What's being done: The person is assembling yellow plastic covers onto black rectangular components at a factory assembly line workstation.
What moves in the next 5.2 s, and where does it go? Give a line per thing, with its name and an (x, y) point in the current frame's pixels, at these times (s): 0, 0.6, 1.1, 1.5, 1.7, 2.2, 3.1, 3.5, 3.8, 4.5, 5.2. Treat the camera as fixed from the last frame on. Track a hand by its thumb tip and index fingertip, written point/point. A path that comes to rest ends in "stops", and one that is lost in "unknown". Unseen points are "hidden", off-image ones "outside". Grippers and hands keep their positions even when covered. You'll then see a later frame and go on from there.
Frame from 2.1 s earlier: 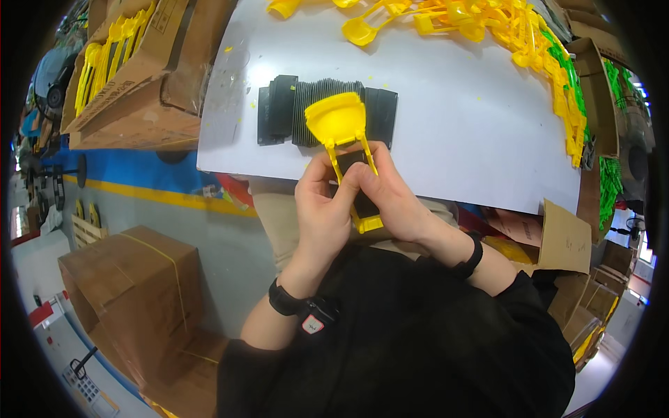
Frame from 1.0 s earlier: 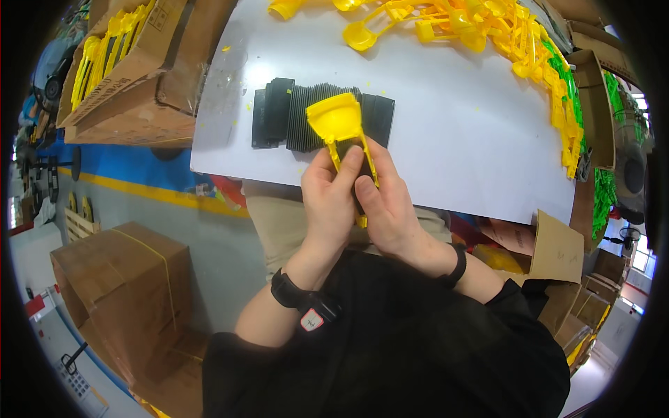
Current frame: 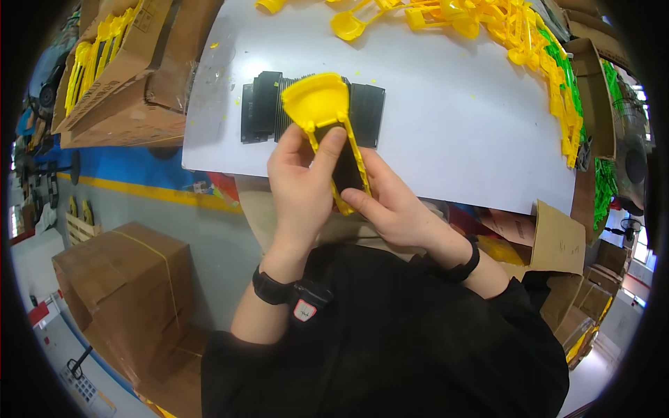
yellow plastic flashlight cover: (328, 134) (309, 132) (311, 134) (322, 122) (326, 118) (309, 132) (297, 150) (324, 118) (329, 111) (332, 118) (349, 129)
black rectangular panel: (341, 159) (329, 154) (331, 156) (335, 140) (338, 137) (331, 153) (334, 145) (335, 141) (338, 137) (339, 142) (349, 150)
left hand: (339, 131)/(335, 118) (299, 126)/(325, 147) (295, 130)/(333, 147) (331, 144)/(341, 142) (348, 161)/(346, 148) (294, 122)/(326, 145) (342, 170)/(339, 144) (343, 181)/(325, 146) (344, 180)/(325, 146) (343, 182)/(327, 144) (349, 189)/(340, 153)
right hand: (348, 186)/(339, 155) (342, 173)/(342, 158) (342, 170)/(346, 156) (350, 166)/(351, 152) (350, 163)/(351, 152) (342, 174)/(350, 162) (359, 185)/(354, 157) (358, 183)/(360, 160) (362, 182)/(362, 158) (362, 182)/(365, 164) (352, 159)/(357, 143)

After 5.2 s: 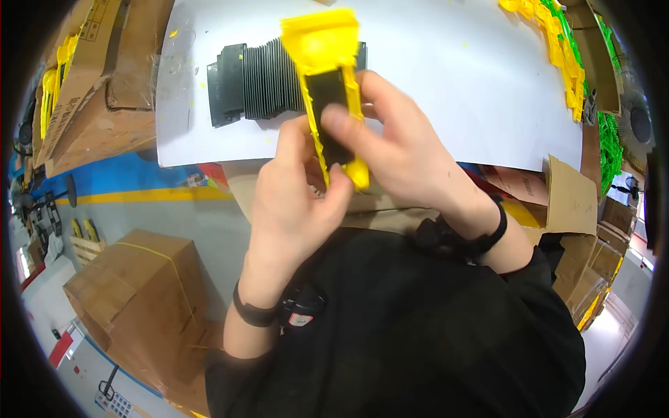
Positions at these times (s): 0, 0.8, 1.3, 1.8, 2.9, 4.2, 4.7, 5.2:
yellow plastic flashlight cover: (327, 91) (347, 76) (336, 208) (353, 184) (351, 176) (79, 65) stops
black rectangular panel: (331, 115) (340, 101) (340, 210) (354, 189) (350, 171) (78, 78) stops
left hand: (337, 161)/(321, 120) (303, 162)/(306, 136) (289, 189)/(295, 162) (337, 187)/(336, 159) (355, 184)/(348, 153) unknown
right hand: (335, 125)/(339, 106) (330, 138)/(320, 88) (390, 217)/(374, 160) (348, 180)/(324, 145) (341, 174)/(327, 115) unknown

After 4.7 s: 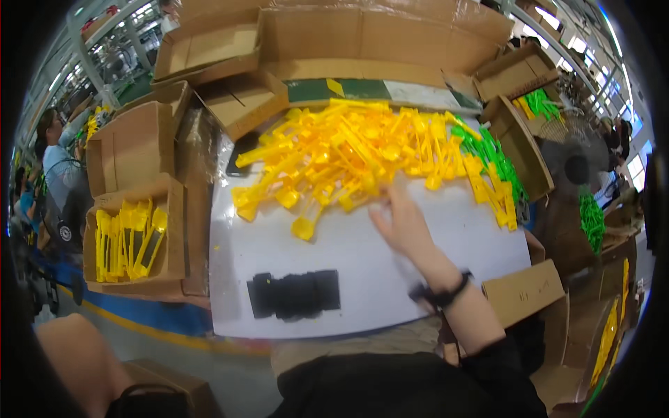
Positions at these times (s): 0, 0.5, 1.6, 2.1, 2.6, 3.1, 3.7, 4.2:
yellow plastic flashlight cover: hidden (361, 164) (273, 289) (338, 282) (333, 282) (334, 276) (339, 263) (343, 264)
black rectangular panel: hidden hidden (330, 281) (339, 293) (336, 295) (340, 284) (346, 274) (350, 274)
right hand: (372, 217)/(375, 198) (374, 176)/(382, 166) (341, 301)/(333, 262) (350, 316)/(339, 279) (346, 298)/(348, 267) (342, 291)/(342, 281) (341, 282)/(345, 251) (344, 282)/(350, 249)

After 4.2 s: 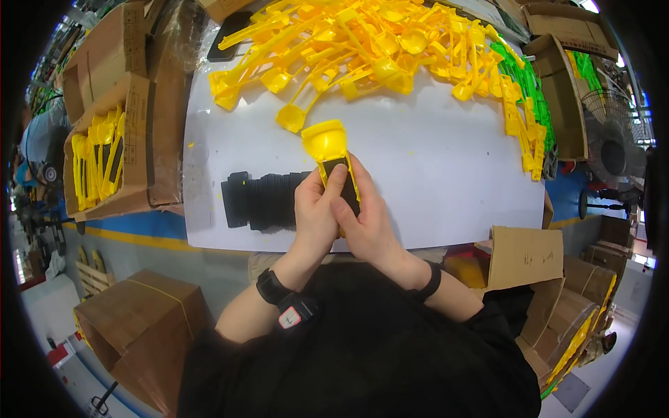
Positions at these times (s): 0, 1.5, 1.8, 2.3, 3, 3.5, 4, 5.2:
yellow plastic flashlight cover: (334, 170) (343, 173) (343, 173) (332, 156) (333, 161) (343, 151) (334, 150) (98, 132)
black rectangular panel: (342, 186) (353, 195) (352, 195) (339, 175) (347, 180) (347, 164) (337, 166) (99, 146)
left hand: (339, 166)/(349, 171) (346, 163)/(357, 167) (346, 163)/(354, 167) (339, 152)/(341, 150) (324, 143)/(347, 163) (347, 183)/(343, 185) (340, 197)/(337, 181) (108, 152)/(91, 151)
right hand: (331, 198)/(347, 152) (331, 228)/(358, 154) (325, 234)/(356, 157) (346, 206)/(340, 176) (349, 193)/(356, 191) (355, 189)/(358, 181) (355, 197)/(357, 196) (379, 202)/(381, 193)

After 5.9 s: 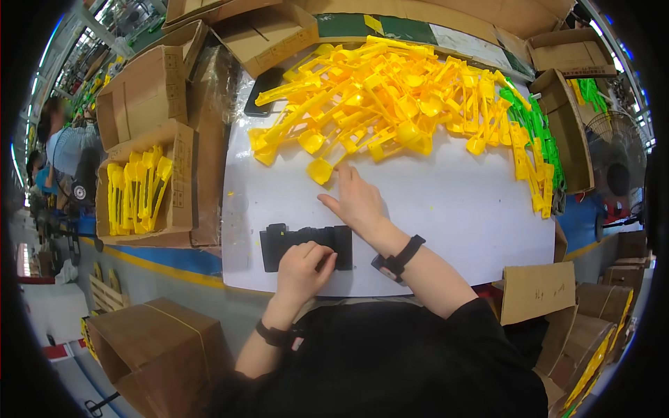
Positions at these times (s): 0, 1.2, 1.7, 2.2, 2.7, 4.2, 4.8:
yellow plastic flashlight cover: (334, 158) (284, 150) (295, 131) (270, 135) (288, 230) (357, 223) (370, 213)
black rectangular panel: hidden hidden hidden hidden (349, 241) (367, 234) (377, 229)
left hand: (331, 256)/(329, 256) (278, 134)/(287, 131) (314, 129)/(302, 123) (290, 129)/(282, 124) (277, 217)/(298, 219) (368, 223)/(372, 221) (374, 210)/(381, 215)
right hand: (326, 195)/(338, 177) (310, 288)/(306, 233) (309, 288)/(306, 251) (321, 274)/(315, 242) (354, 266)/(348, 224) (365, 253)/(364, 223) (367, 250)/(388, 194)

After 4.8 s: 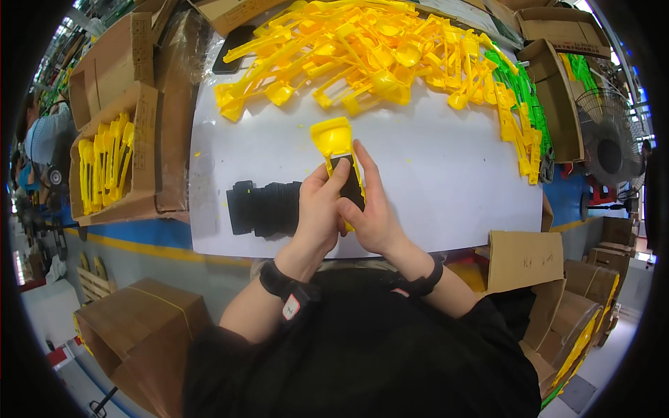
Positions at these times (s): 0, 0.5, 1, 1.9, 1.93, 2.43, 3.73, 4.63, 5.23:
yellow plastic flashlight cover: (341, 168) (346, 170) (339, 173) (333, 172) (333, 173) (331, 173) (341, 166) (324, 170) (327, 164)
black rectangular panel: (348, 183) (352, 188) (348, 195) (343, 187) (343, 188) (344, 188) (344, 177) (334, 185) (329, 173)
left hand: (344, 161)/(353, 168) (345, 158)/(356, 161) (342, 163)/(349, 160) (335, 165)/(343, 172) (334, 163)/(343, 173) (331, 162)/(346, 177) (343, 207)/(342, 182) (324, 158)/(338, 169) (330, 180)/(326, 184)
right hand: (335, 204)/(359, 144) (330, 217)/(364, 146) (325, 224)/(356, 149) (348, 206)/(350, 191) (348, 206)/(350, 191) (349, 202)/(355, 193) (353, 204)/(357, 194) (335, 201)/(344, 191) (345, 203)/(347, 187)

